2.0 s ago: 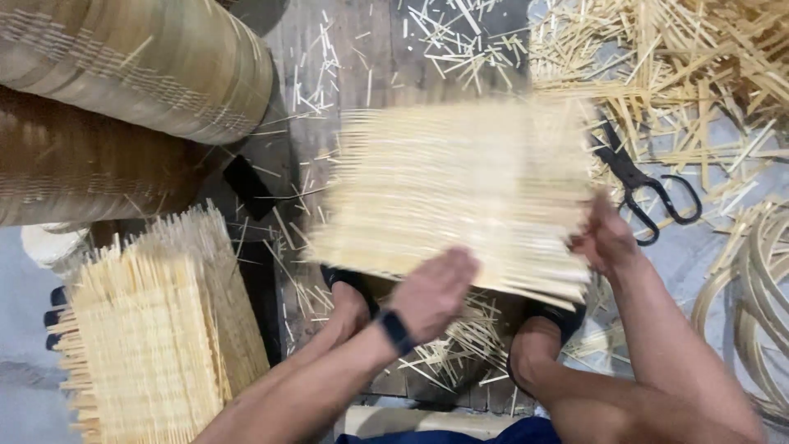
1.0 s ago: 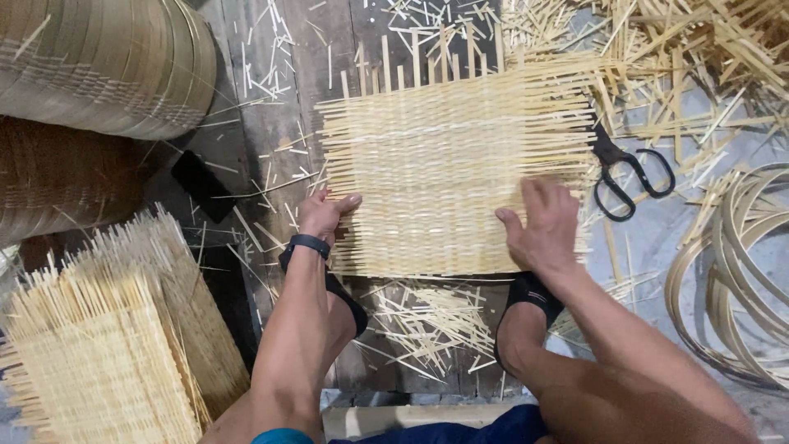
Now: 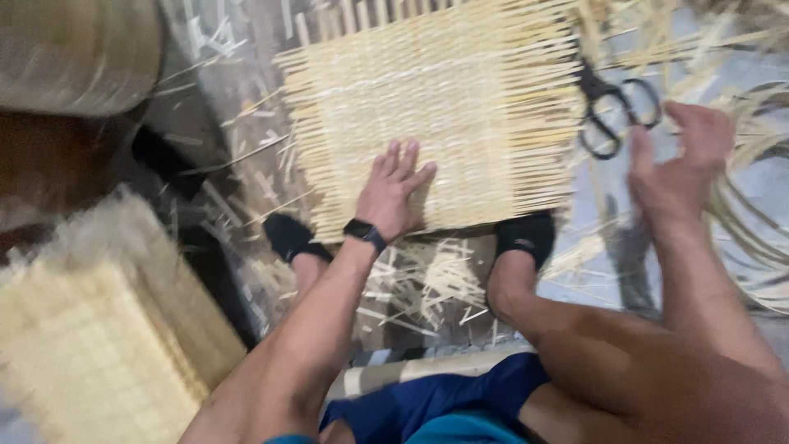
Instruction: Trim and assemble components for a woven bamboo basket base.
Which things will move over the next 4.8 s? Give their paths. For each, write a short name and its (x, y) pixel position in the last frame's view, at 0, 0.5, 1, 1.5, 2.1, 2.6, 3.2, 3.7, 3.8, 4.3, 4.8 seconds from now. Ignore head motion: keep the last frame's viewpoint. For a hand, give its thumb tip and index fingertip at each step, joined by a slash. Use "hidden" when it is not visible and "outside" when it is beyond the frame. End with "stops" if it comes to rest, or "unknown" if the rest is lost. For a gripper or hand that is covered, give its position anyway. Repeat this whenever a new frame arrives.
woven bamboo mat: (425, 121) (431, 126) (425, 141) stops
bamboo hoop: hidden outside (769, 49) (484, 102) (439, 129) (444, 73) (443, 119) (415, 124) (420, 125) (427, 129) (435, 132)
left hand: (418, 218)/(435, 165) (426, 225)/(442, 167) (518, 176)/(505, 117) (313, 111)/(350, 105) (291, 111)/(309, 158) (322, 158)/(343, 138) (312, 147)/(329, 183) (333, 160)/(321, 138) (341, 153)/(329, 134) (349, 154)/(338, 144) (358, 155)/(347, 146)
right hand: (642, 152)/(660, 130) (785, 224)/(786, 222) (748, 59)/(725, 64) outside outside/(589, 22) outside/(570, 12) outside/(585, 55) (513, 95)/(516, 84) (512, 101)/(518, 92) (517, 112)/(523, 103) (527, 109)/(536, 103)

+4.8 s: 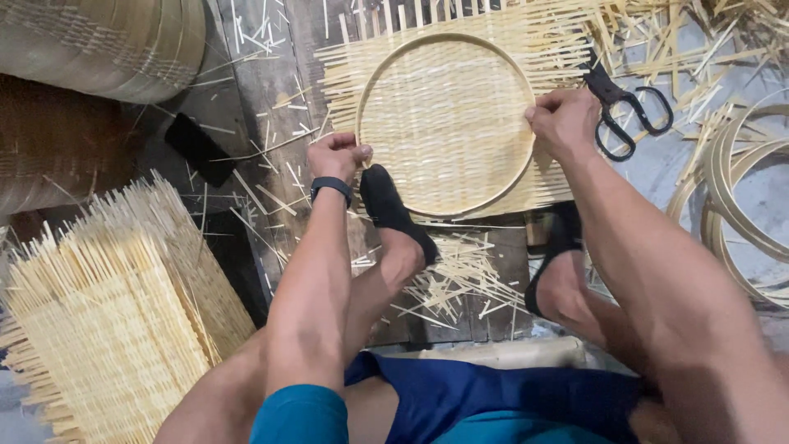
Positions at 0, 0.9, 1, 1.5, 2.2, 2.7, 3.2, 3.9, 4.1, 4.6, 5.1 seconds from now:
woven bamboo mat: (449, 121) (433, 115) (436, 104) (435, 101) (434, 121) (439, 133) (433, 129) (419, 117) (419, 117) (433, 149) (444, 143)
bamboo hoop: (445, 126) (439, 134) (446, 130) (441, 137) (435, 142) (439, 146) (435, 135) (419, 117) (419, 117) (433, 149) (444, 143)
left hand: (367, 150)/(357, 141) (408, 60)/(394, 28) (411, 41)/(405, 32) (419, 40)/(422, 34) (423, 31)/(411, 58) (424, 41)/(409, 56) (350, 77)/(353, 98) (307, 105)/(305, 116) (321, 129)/(322, 135) (342, 129)/(349, 127) (334, 122)/(350, 124)
right hand: (532, 108)/(539, 103) (412, 221)/(408, 161) (418, 220)/(409, 163) (432, 47)/(435, 21) (480, 37)/(492, 43) (449, 25)/(455, 39) (360, 53)/(392, 65) (519, 33)/(528, 19) (581, 122)/(593, 120) (500, 139)/(511, 150) (566, 104)/(536, 121)

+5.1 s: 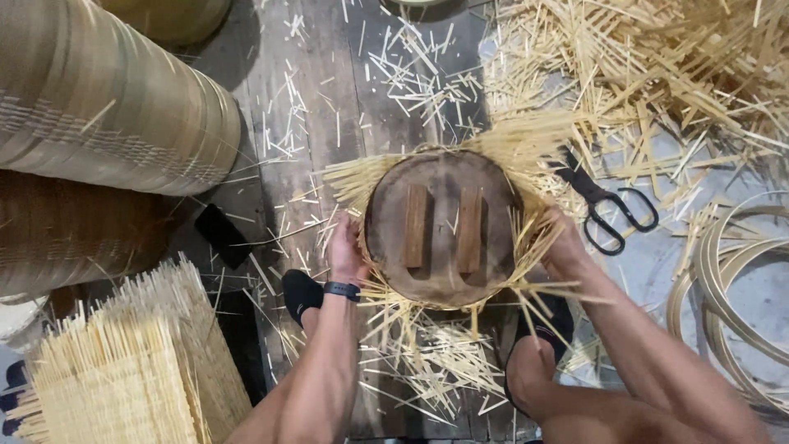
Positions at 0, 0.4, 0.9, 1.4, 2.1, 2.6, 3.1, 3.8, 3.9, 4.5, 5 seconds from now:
large black scissors: (594, 194) (579, 189) (595, 231) (527, 188) (544, 197) (530, 192) (596, 193) (569, 187) (570, 182) (545, 204) (539, 197)
left hand: (340, 212)/(357, 210) (470, 228)/(393, 200) (464, 255)/(425, 184) (489, 239)/(433, 187) (474, 269)/(450, 197) (471, 274)/(453, 200) (488, 244)/(469, 194) (594, 193)/(579, 178) (590, 188)/(576, 180) (478, 223)/(412, 216) (488, 237)/(430, 205)
right hand: (553, 197)/(528, 210) (591, 224)/(618, 200) (589, 252)/(605, 246) (531, 212)/(563, 199) (567, 210)/(585, 217) (539, 203)/(561, 204) (595, 232)/(582, 249) (562, 272)/(550, 262) (560, 265)/(552, 259) (558, 227)/(590, 207) (553, 214)/(575, 212)

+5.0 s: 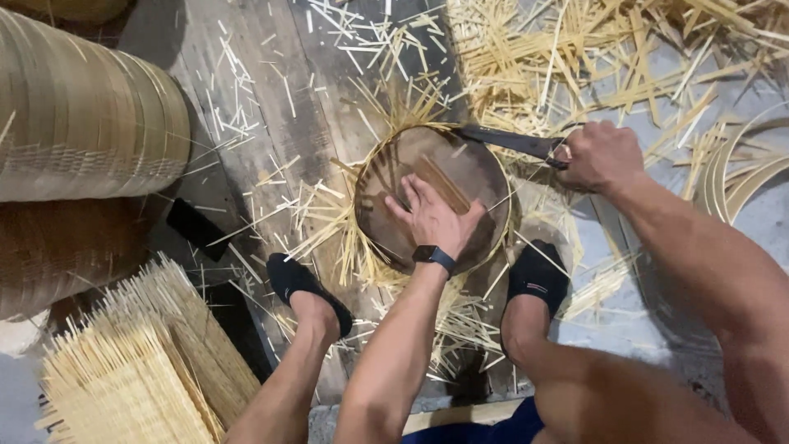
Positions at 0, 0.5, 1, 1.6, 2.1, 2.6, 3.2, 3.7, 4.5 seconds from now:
woven bamboo mat: (432, 201) (429, 207) (431, 212) (430, 207) (422, 212) (423, 216) (422, 212) (412, 213) (415, 214)
bamboo hoop: (432, 201) (429, 207) (431, 212) (430, 207) (422, 212) (423, 216) (422, 212) (412, 213) (415, 214)
round wooden mold with two handles: (432, 202) (429, 209) (431, 212) (430, 207) (422, 212) (423, 217) (422, 213) (412, 214) (415, 215)
large black scissors: (536, 147) (525, 150) (525, 150) (521, 136) (514, 148) (518, 146) (511, 150) (581, 143) (527, 153)
left hand: (480, 204)/(412, 177) (476, 230)/(422, 176) (464, 246)/(432, 181) (444, 249)/(440, 187) (430, 247)/(442, 203) (421, 251)/(445, 220) (424, 258)/(444, 229) (422, 154)/(388, 114) (455, 196)/(388, 165)
right hand: (553, 165)/(579, 159) (548, 160)/(576, 154) (542, 156)/(571, 140) (535, 157)/(561, 139) (535, 164)/(558, 149) (543, 156)/(563, 145) (530, 156)/(551, 159) (565, 167)/(575, 179) (520, 182)/(552, 182)

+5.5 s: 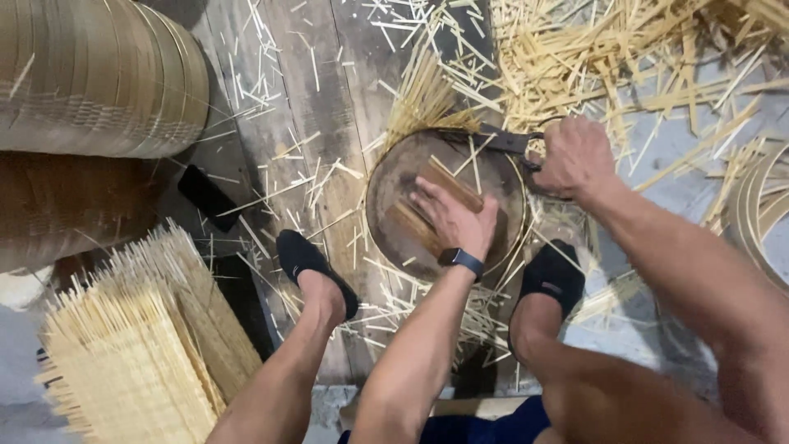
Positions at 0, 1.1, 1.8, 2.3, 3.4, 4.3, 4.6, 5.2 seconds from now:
woven bamboo mat: (448, 207) (445, 201) (445, 204) (445, 203) (469, 185) (461, 197) (462, 187) (458, 170)
bamboo hoop: (448, 207) (445, 201) (445, 204) (445, 203) (469, 185) (461, 197) (462, 187) (458, 170)
round wooden mold with two handles: (448, 207) (445, 201) (445, 204) (445, 203) (470, 188) (461, 197) (462, 187) (458, 170)
large black scissors: (515, 144) (557, 142) (554, 141) (591, 110) (641, 105) stops
left hand: (488, 198)/(418, 176) (473, 244)/(456, 173) (450, 252)/(475, 199) (453, 250)/(472, 200) (503, 93)/(489, 99) (390, 161)/(386, 164) (394, 158)/(387, 159) (414, 221)/(423, 226)
right hand: (539, 157)/(569, 140) (581, 162)/(605, 152) (577, 159)/(592, 132) (597, 150)/(625, 150) (545, 171)/(551, 163) (533, 214)/(530, 218) (533, 210)/(532, 217) (524, 206)/(522, 216)

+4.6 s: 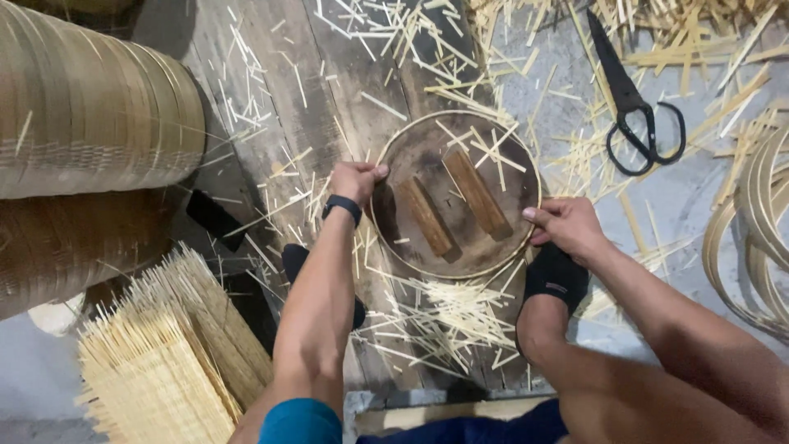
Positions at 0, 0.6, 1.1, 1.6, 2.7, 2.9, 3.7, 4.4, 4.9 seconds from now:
woven bamboo mat: (454, 195) (449, 178) (418, 163) (451, 157) (396, 190) (377, 193) outside hidden hidden
bamboo hoop: (454, 195) (449, 178) (418, 163) (451, 157) (396, 190) (377, 193) outside hidden hidden
round wooden mold with two handles: (454, 195) (449, 178) (425, 165) (460, 164) (429, 209) (494, 214) (652, 165) (436, 190) (431, 184)
left hand: (385, 171)/(378, 172) (410, 232)/(420, 236) (378, 224)/(378, 217) (377, 182)/(373, 153) (359, 164)/(363, 156) (293, 198)/(307, 192) (326, 93)/(342, 94) (355, 198)/(361, 193) (327, 241)/(326, 231)
right hand: (526, 214)/(526, 221) (517, 210)/(517, 219) (461, 198)/(482, 163) (434, 204)/(441, 176) (418, 256)/(418, 216) (500, 261)/(496, 234) (649, 216)/(664, 175) (505, 190)/(506, 172) (520, 216)/(517, 215)

